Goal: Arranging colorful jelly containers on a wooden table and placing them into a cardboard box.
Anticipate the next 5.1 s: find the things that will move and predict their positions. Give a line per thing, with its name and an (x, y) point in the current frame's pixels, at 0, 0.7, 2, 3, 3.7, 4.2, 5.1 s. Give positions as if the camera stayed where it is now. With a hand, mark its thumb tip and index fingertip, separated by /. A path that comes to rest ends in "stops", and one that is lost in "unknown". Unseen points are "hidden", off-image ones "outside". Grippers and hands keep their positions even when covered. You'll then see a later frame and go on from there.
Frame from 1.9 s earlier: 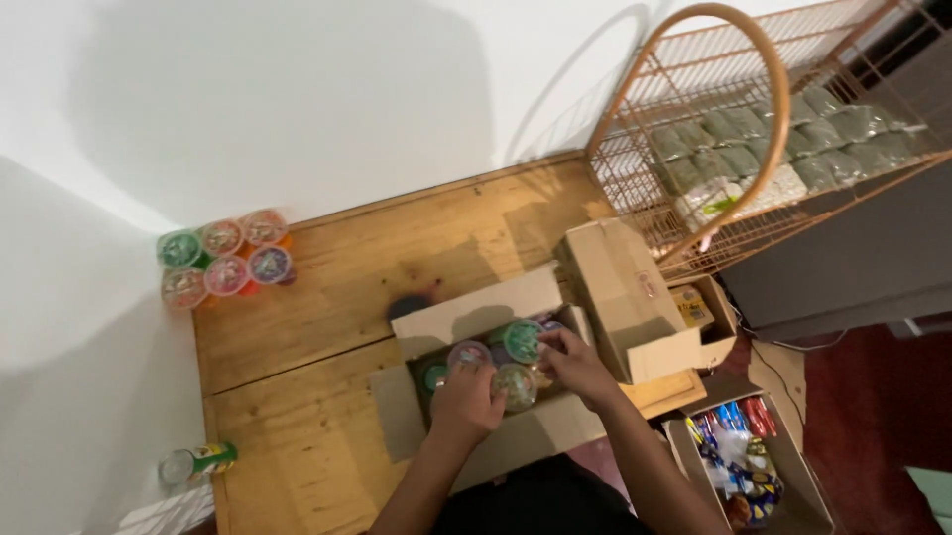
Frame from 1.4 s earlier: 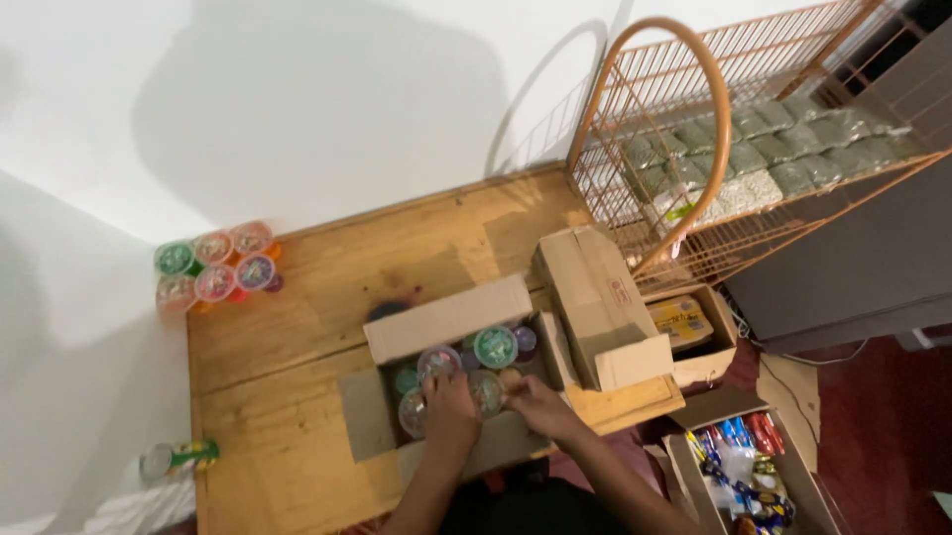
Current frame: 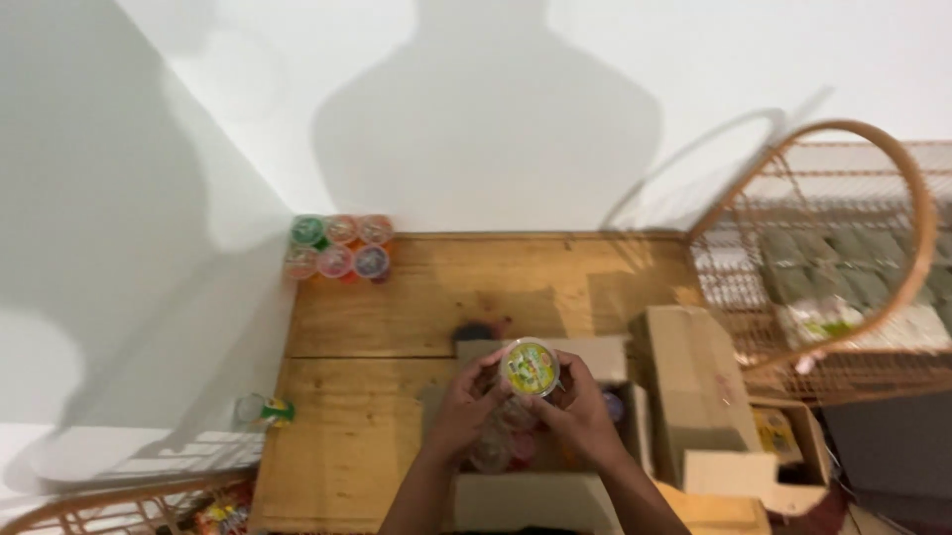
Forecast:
yellow jelly cup: (530, 369) (429, 256) (404, 230) stops
orange jelly cup: (489, 450) (489, 450) (489, 450) (485, 438) (482, 385) (433, 341) (384, 253)
left hand: (505, 380)/(507, 354) (433, 282)/(423, 268) (414, 311)/(411, 300) (471, 443)/(462, 432) (465, 395)/(463, 364) (424, 352)/(418, 324) (390, 272)/(385, 265)
right hand: (527, 400)/(542, 356) (424, 267)/(437, 247) (482, 303)/(483, 295) (496, 455)/(502, 438) (490, 416)/(504, 369) (436, 367)/(451, 325) (390, 271)/(399, 239)

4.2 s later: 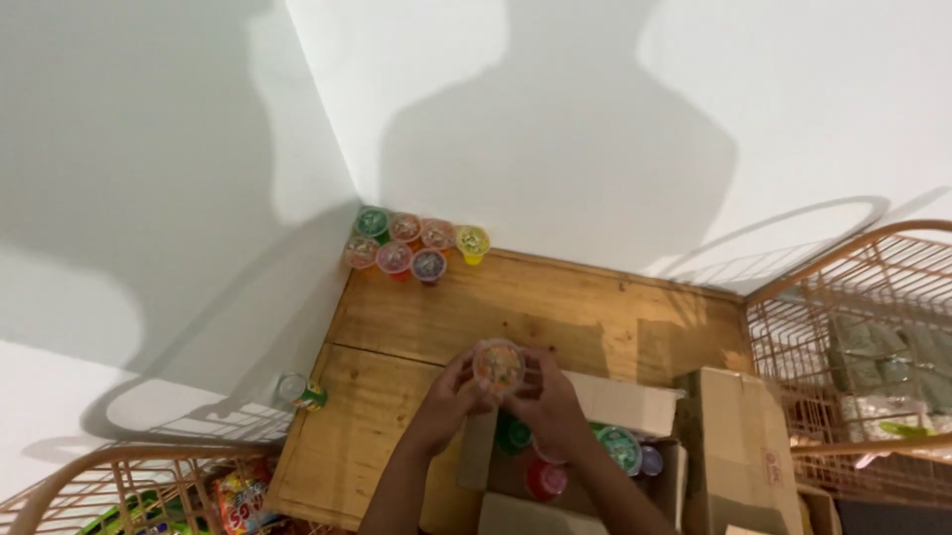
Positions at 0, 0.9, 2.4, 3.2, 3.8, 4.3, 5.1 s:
orange jelly cup: (498, 367) (451, 266) (443, 268) stops
red jelly cup: hidden hidden (550, 452) (570, 449) (592, 443) (585, 434) (548, 367)
left hand: (487, 376)/(480, 344) (446, 278)/(440, 269) (544, 462)/(545, 440) (564, 442)/(563, 420) (575, 438)/(596, 417) (583, 454)/(590, 422) (540, 384)/(531, 361)
right hand: (497, 394)/(517, 353) (448, 278)/(462, 247) (593, 460)/(589, 447) (571, 486)/(593, 444) (592, 483)/(614, 428) (597, 474)/(602, 433) (552, 390)/(558, 361)

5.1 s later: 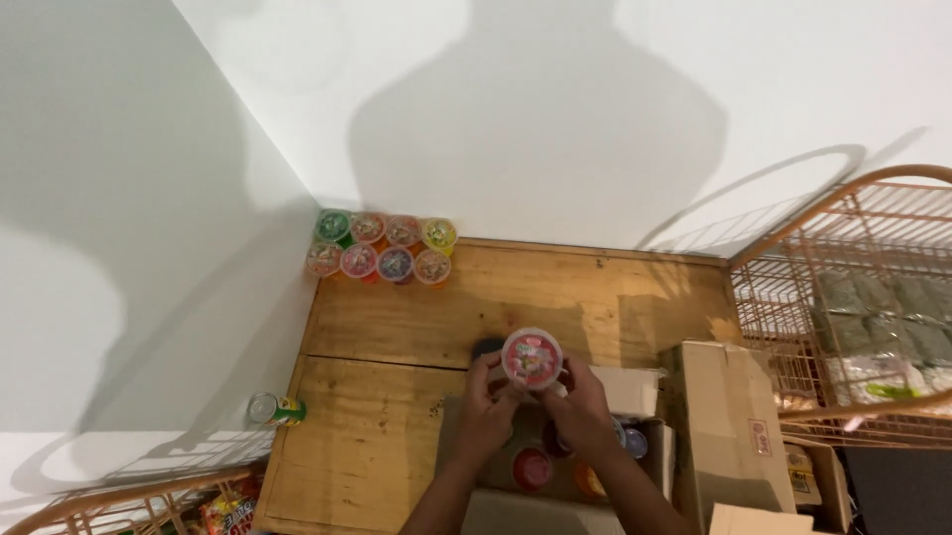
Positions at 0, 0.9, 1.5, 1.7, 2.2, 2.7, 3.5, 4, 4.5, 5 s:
red jelly cup: (531, 360) (467, 256) (460, 238) (460, 239) (466, 228) stops
green jelly cup: hidden (598, 438) (598, 438) (598, 438) (598, 438) (589, 440) (585, 397) (492, 318) (468, 284) (457, 265)
left hand: (521, 381)/(511, 357) (465, 285)/(455, 264) (468, 275)/(448, 246) (469, 275)/(449, 247) (501, 312)/(501, 303) (575, 433)/(570, 424) (570, 391)/(571, 383) (472, 330)/(471, 311) (451, 287)/(449, 281) (442, 274)/(442, 271)
right hand: (535, 384)/(538, 355) (462, 261)/(467, 241) (464, 245)/(459, 225) (467, 248)/(461, 227) (528, 295)/(526, 286) (609, 447)/(620, 443) (589, 444)/(620, 390) (495, 344)/(506, 295) (470, 295)/(475, 259) (456, 274)/(464, 241)

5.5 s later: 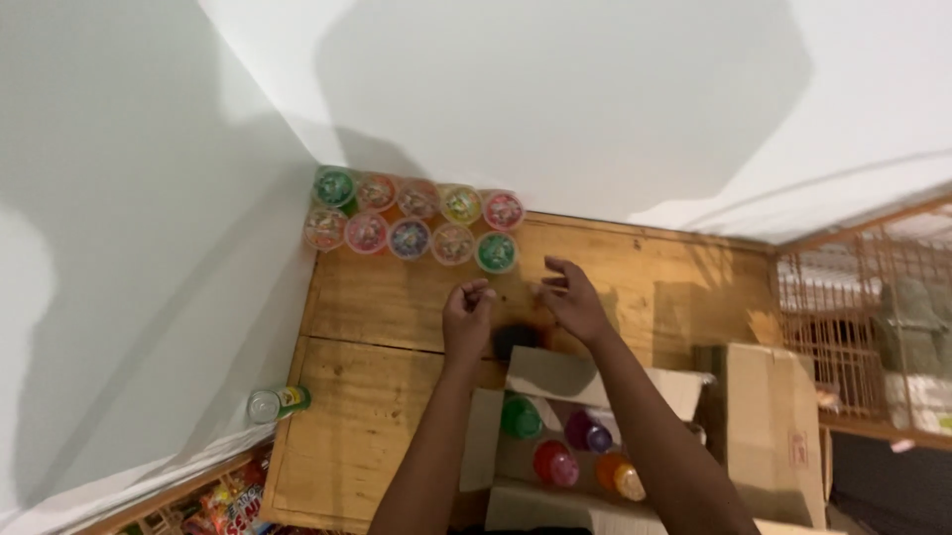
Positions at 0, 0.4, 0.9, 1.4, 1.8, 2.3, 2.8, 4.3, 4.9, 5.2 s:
orange jelly cup: (620, 477) (620, 477) (620, 482) (619, 487) (601, 432) (593, 441) (551, 385) (526, 283) (538, 255) (537, 248)
purple jelly cup: (677, 479) (677, 479) (686, 486) (675, 491) (751, 486) (696, 462) (633, 357) (544, 209) stops
left hand: (490, 291)/(489, 287) (634, 446)/(631, 433) (659, 534)/(652, 485) (653, 522)/(639, 500) (612, 489)/(609, 443) (631, 524)/(628, 457) (588, 434)/(560, 383) (533, 293)/(520, 267) (528, 275)/(515, 267) (501, 254)/(509, 264)
right hand: (537, 286)/(549, 257) (667, 438)/(666, 421) (670, 502)/(693, 453) (673, 491)/(700, 469) (787, 524)/(795, 507) (689, 507)/(682, 458) (618, 392)/(643, 356) (547, 234)/(557, 217) (557, 254)/(555, 254) (553, 252)/(551, 249)

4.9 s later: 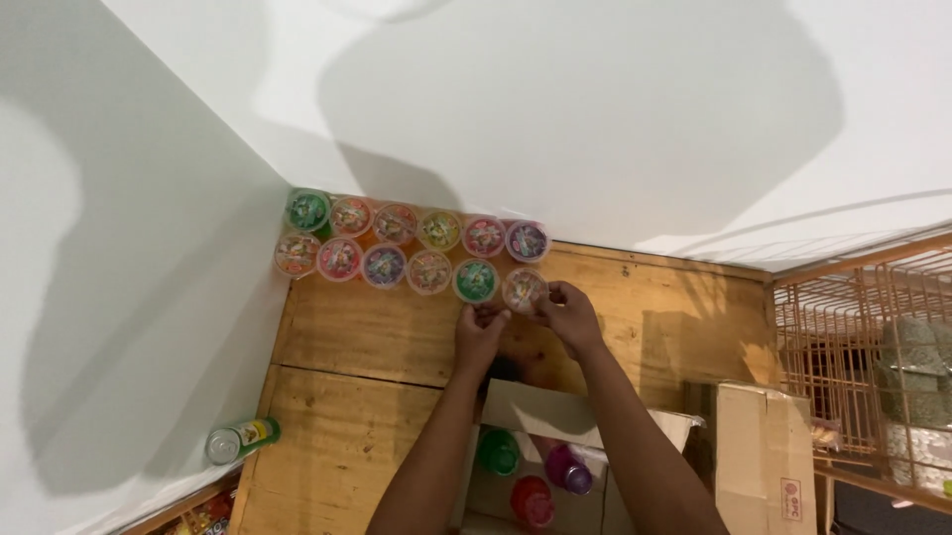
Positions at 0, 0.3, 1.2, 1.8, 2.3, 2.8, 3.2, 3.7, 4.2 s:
red jelly cup: (533, 502) (533, 502) (533, 502) (544, 513) (556, 523) (563, 498) (574, 509) (548, 519) hidden
purple jelly cup: (570, 470) (570, 470) (570, 470) (566, 476) (581, 480) (635, 467) (623, 468) (621, 476) (602, 472)
left hand: (509, 314)/(496, 305) (480, 294)/(490, 302) (529, 411)/(524, 405) outside/(557, 533) outside/(559, 519) (544, 534)/(570, 507) outside/(591, 510) outside/(554, 510) (554, 534)/(541, 533)
right hand: (538, 294)/(537, 292) (534, 291)/(533, 287) (591, 407)/(593, 397) outside/(583, 514) outside/(603, 528) outside outside outside/(654, 527) outside/(630, 520)

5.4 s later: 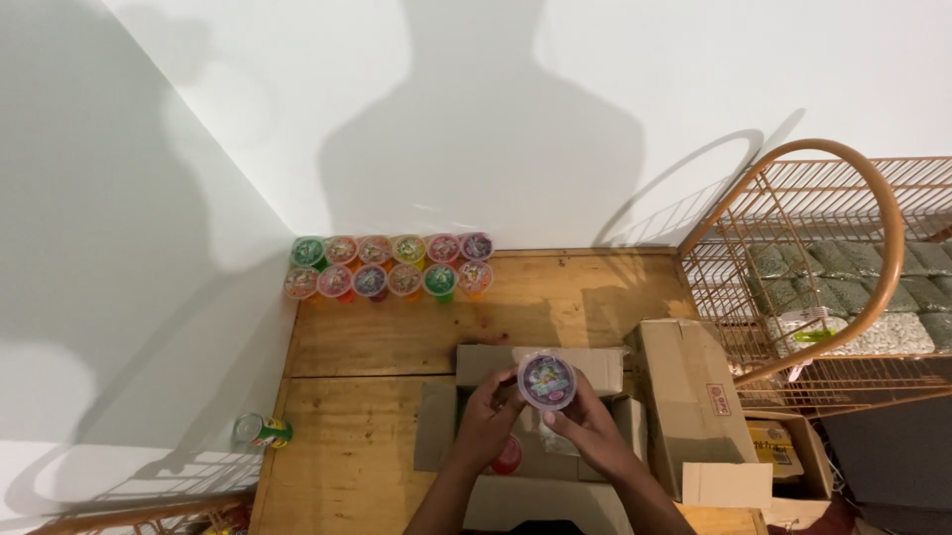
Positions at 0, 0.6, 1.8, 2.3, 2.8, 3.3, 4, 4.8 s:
purple jelly cup: (546, 380) (546, 369) (507, 396) (528, 398) (526, 382) (525, 336) (524, 280) (508, 238)
left hand: (525, 392)/(526, 371) (512, 372)/(517, 358) (535, 418)/(518, 372) (543, 425)/(521, 367) (534, 423)/(514, 345) (524, 357)/(504, 329) (528, 292)/(518, 285) (525, 261)/(508, 256)
right hand: (548, 409)/(551, 365) (539, 398)/(566, 361) (518, 426)/(508, 416) (530, 419)/(556, 375) (558, 408)/(549, 355) (538, 362)/(541, 327) (529, 295)/(534, 261) (507, 254)/(518, 219)

